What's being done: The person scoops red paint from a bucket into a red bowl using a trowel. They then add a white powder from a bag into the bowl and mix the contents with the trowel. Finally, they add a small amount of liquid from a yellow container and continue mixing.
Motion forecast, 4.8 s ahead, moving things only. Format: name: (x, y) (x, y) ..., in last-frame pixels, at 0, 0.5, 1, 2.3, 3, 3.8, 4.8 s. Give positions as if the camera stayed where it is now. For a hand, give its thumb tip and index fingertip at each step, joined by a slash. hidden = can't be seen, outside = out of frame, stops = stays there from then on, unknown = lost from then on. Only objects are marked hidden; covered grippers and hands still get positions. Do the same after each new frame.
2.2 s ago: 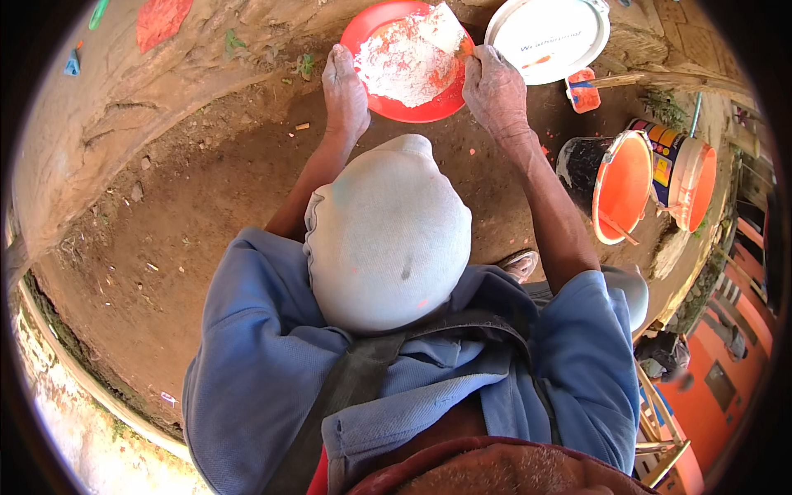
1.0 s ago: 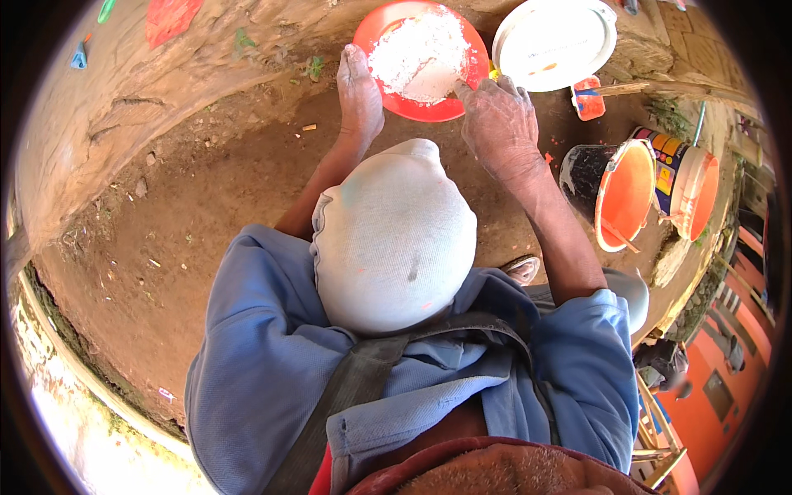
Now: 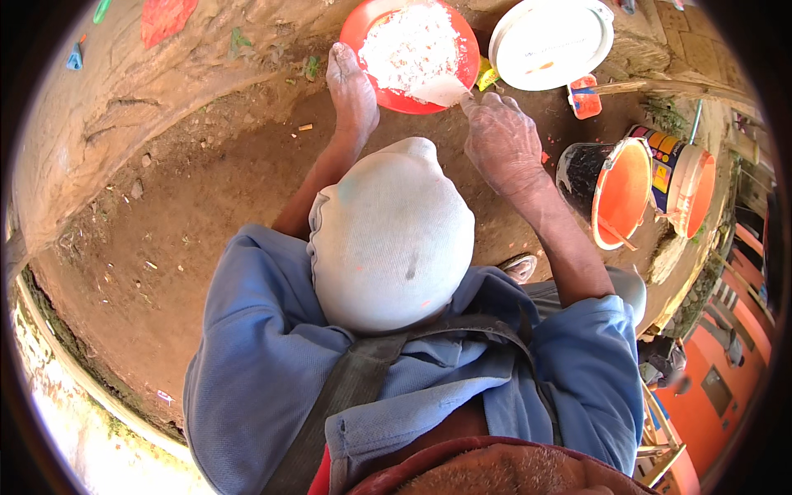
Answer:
red plastic bowl: (410, 54) (412, 58) (410, 60) (430, 76) (422, 80) (427, 78) (413, 80)
trowel with wooden handle: (455, 94) (442, 50) (471, 78) (435, 79) (442, 76) (452, 67) (444, 96)
left hand: (337, 46)/(364, 43) (339, 52)/(363, 50) (338, 51)/(362, 50) (360, 57)/(385, 59) (355, 63)/(380, 61) (359, 54)/(383, 56) (374, 95)/(379, 88)
right hand: (481, 121)/(467, 95) (471, 78)/(454, 54) (497, 109)/(480, 87) (464, 110)/(451, 85) (471, 107)/(457, 87) (483, 88)/(462, 67) (457, 114)/(453, 108)

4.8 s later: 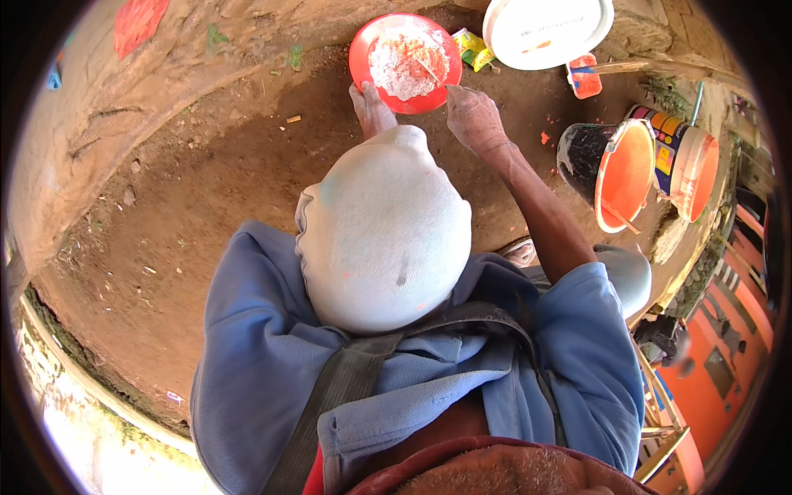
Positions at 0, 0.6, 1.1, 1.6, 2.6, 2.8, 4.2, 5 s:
red plastic bowl: (405, 63) (408, 78) stops
trowel with wooden handle: (437, 79) (436, 102) (432, 105) (436, 107) (447, 131) stops
yellow and green pouch: (473, 49) (473, 49) (473, 49) (473, 49) (473, 53) (484, 52) (498, 79) (510, 102)
left hand: (364, 81)/(368, 73) (375, 100)/(375, 98) (381, 108)/(379, 105) (385, 116)/(382, 118) (483, 72)/(467, 62) (477, 54)/(464, 46) (493, 88)/(487, 83) (497, 97)/(501, 84)
right hand: (452, 97)/(448, 90) (454, 115)/(450, 108) (448, 129)/(446, 122) (445, 129)/(447, 117) (495, 81)/(491, 84) (495, 70)/(490, 69) (496, 91)/(499, 95) (502, 101)/(506, 104)

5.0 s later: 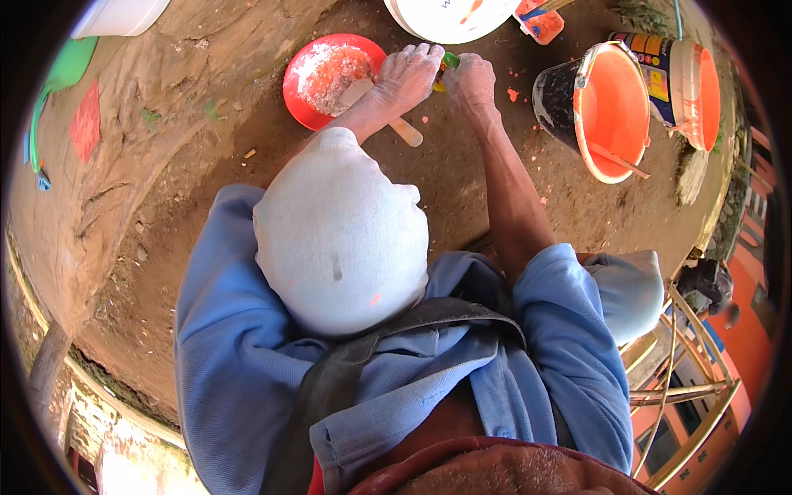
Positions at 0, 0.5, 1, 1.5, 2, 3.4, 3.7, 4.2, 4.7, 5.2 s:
red plastic bowl: (334, 82) (334, 82) (334, 82) (334, 82) (334, 82) (480, 104) (470, 137) (479, 130) stops
trowel with wooden handle: (395, 123) (395, 123) (395, 123) (395, 123) (377, 105) (536, 122) (512, 156) (523, 144) (506, 165) (505, 170)
yellow and green pouch: (445, 68) (444, 75) (449, 69) (450, 68) (479, 68) stops
left hand: (434, 68)/(433, 52) (437, 69)/(429, 65) (430, 69)/(423, 66) (446, 67)/(422, 54) (294, 106)/(290, 112) (443, 63)/(448, 59) (447, 111)/(448, 105) (453, 126)/(452, 117) (446, 134)/(442, 128) (449, 138)/(447, 131)
right hand: (446, 70)/(453, 70) (441, 76)/(456, 87) (449, 76)/(454, 74) (453, 70)/(458, 75) (382, 122)/(414, 110) (541, 146)/(549, 143) (511, 171)/(513, 167) (522, 161)/(525, 154) (503, 177)/(504, 178) (503, 180)/(505, 177)

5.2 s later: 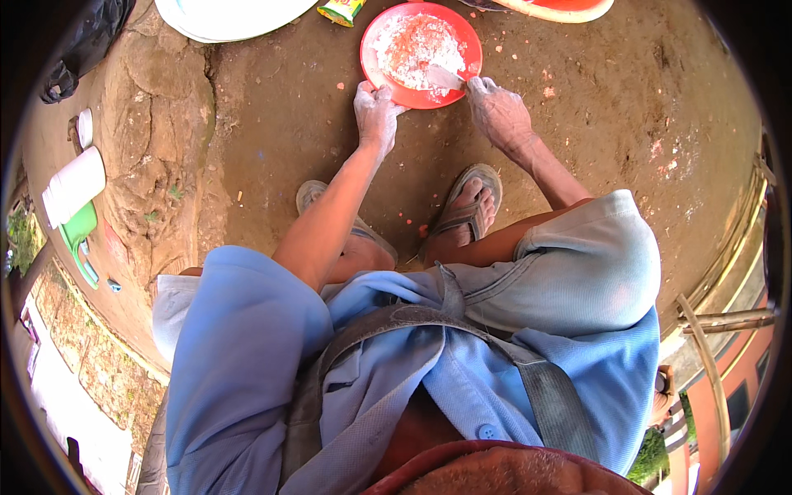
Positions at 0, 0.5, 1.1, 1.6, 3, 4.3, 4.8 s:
trowel with wooden handle: (455, 82) (450, 39) (465, 36) (421, 45) (457, 54) (476, 80) (476, 80)
black bucket of orange-red paint: (551, 9) (551, 9) (551, 9) (551, 9) (551, 9) outside outside
left hand: (387, 85)/(385, 79) (381, 83)/(380, 80) (381, 82)/(383, 81) (381, 79)/(385, 80) (379, 75)/(379, 76) outside outside
right hand: (471, 94)/(476, 89) (469, 54)/(470, 47) (480, 47)/(486, 43) (443, 55)/(441, 48) (470, 65)/(475, 63) outside outside

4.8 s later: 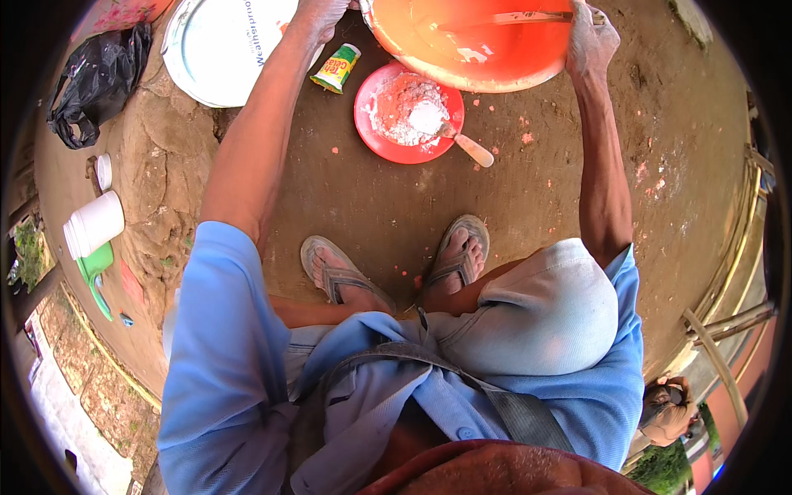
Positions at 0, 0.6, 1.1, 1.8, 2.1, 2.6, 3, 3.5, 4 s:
black bucket of orange-red paint: (473, 37) (488, 59) (491, 75) (489, 84) (486, 88) (479, 91) (474, 93) stops
left hand: outside outside outside (360, 18)/(358, 1) (355, 28)/(353, 9) (343, 38)/(338, 17) (338, 42)/(334, 21) (338, 44)/(334, 25) (334, 47)/(329, 24)
right hand: (580, 2)/(571, 8) (610, 31)/(601, 27) (608, 44)/(601, 39) (603, 54)/(598, 48) (595, 61)/(598, 61) (587, 63)/(592, 64) (582, 60)/(586, 63) stops

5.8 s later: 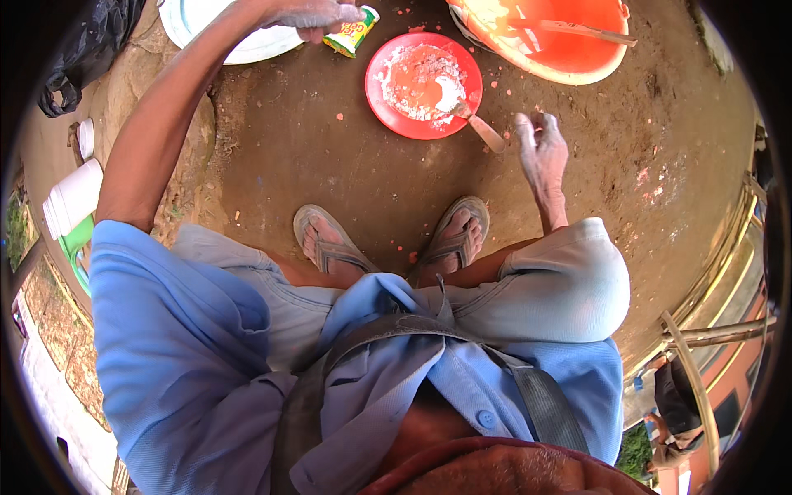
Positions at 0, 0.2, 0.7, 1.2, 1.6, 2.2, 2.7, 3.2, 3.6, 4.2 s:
red plastic bowl: (423, 85) (423, 85) (414, 85) (418, 80) (406, 82) (301, 69) (260, 86) (239, 101) (241, 103) (247, 105)
trowel with wooden handle: (470, 118) (453, 115) (451, 112) (441, 121) (460, 106) (362, 14) (284, 66) (269, 96) (255, 76) (243, 116)
left hand: (355, 9)/(334, 11) (346, 79)/(323, 82) (375, 71)/(378, 77) (369, 71)/(373, 71) (355, 64)/(373, 62) (234, 21)/(268, 12) (211, 85)/(235, 69) (206, 115)/(227, 100) stops
right hand: (532, 102)/(547, 102) (457, 128)/(473, 122) (465, 117)/(472, 114) (458, 138)/(462, 133) (474, 126)/(479, 124) (416, 23)/(417, 8) (341, 68)/(336, 49) (313, 99)/(313, 89) (298, 87)/(302, 78) (289, 106)/(264, 97)

